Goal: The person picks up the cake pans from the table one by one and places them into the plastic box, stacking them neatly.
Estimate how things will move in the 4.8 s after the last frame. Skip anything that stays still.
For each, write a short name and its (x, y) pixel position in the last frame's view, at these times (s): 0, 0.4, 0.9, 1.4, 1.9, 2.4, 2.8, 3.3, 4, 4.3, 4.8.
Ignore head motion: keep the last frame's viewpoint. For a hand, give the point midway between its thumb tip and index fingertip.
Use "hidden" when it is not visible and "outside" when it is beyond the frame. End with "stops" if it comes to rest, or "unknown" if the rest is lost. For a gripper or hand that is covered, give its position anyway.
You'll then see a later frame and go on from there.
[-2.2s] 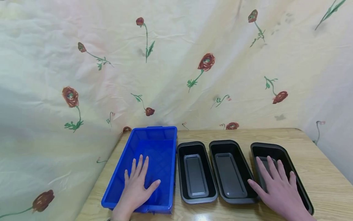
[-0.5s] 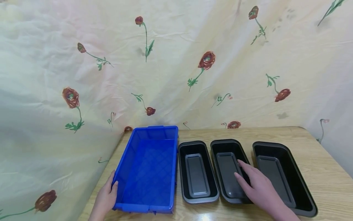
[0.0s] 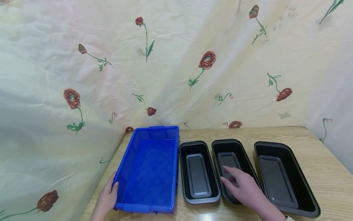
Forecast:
small black loaf pan: (199, 172) (199, 172) (199, 172) (199, 172) (198, 171) (198, 170) (198, 169) (199, 169) (200, 169) (200, 167) (201, 164)
right hand: (227, 173) (220, 179) (220, 181) (219, 183) (219, 184) (223, 178) (219, 172) (219, 171) (221, 171) (222, 170) (223, 167)

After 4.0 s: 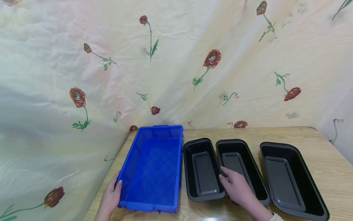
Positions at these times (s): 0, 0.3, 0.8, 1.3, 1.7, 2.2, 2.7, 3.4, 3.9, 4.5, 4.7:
small black loaf pan: (204, 169) (204, 167) (204, 164) (204, 162) (203, 160) (202, 159) (200, 158) (197, 157) (195, 157) (191, 157) (189, 157)
right hand: (225, 172) (226, 170) (227, 168) (226, 166) (226, 165) (225, 162) (223, 160) (220, 159) (217, 159) (213, 159) (211, 158)

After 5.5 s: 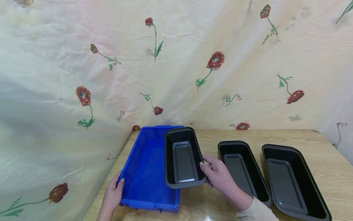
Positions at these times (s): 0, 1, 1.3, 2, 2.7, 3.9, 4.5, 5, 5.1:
small black loaf pan: (184, 157) (175, 158) (173, 158) (166, 158) (161, 160) (156, 162) (157, 163) stops
right hand: (206, 159) (196, 160) (193, 160) (187, 161) (182, 163) (175, 163) (171, 171) (174, 166) (174, 166)

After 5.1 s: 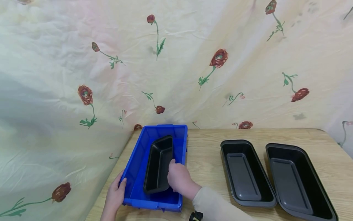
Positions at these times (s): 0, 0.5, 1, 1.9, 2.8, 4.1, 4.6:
right hand: (177, 166) (176, 168) (176, 170) (173, 175) (204, 176) (252, 180) (270, 185)

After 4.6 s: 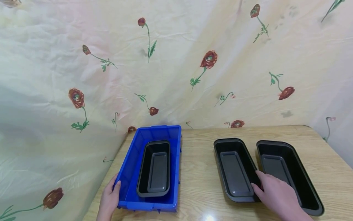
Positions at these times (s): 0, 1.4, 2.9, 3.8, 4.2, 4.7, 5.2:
medium black loaf pan: (238, 169) (237, 170) (232, 171) (224, 165) (221, 162) (216, 160) (211, 158)
right hand: (261, 180) (264, 184) (257, 174) (249, 170) (246, 167) (240, 165) (235, 162)

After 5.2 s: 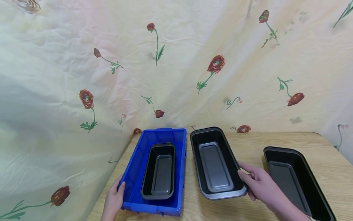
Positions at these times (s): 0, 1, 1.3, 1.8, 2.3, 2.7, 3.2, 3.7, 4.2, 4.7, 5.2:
medium black loaf pan: (217, 163) (204, 161) (199, 160) (192, 161) (185, 161) (181, 161) (176, 162) (171, 163) (165, 165) (161, 168) (159, 168)
right hand: (241, 167) (225, 163) (221, 162) (213, 162) (206, 161) (202, 161) (196, 162) (192, 162) (185, 165) (181, 167) (179, 169)

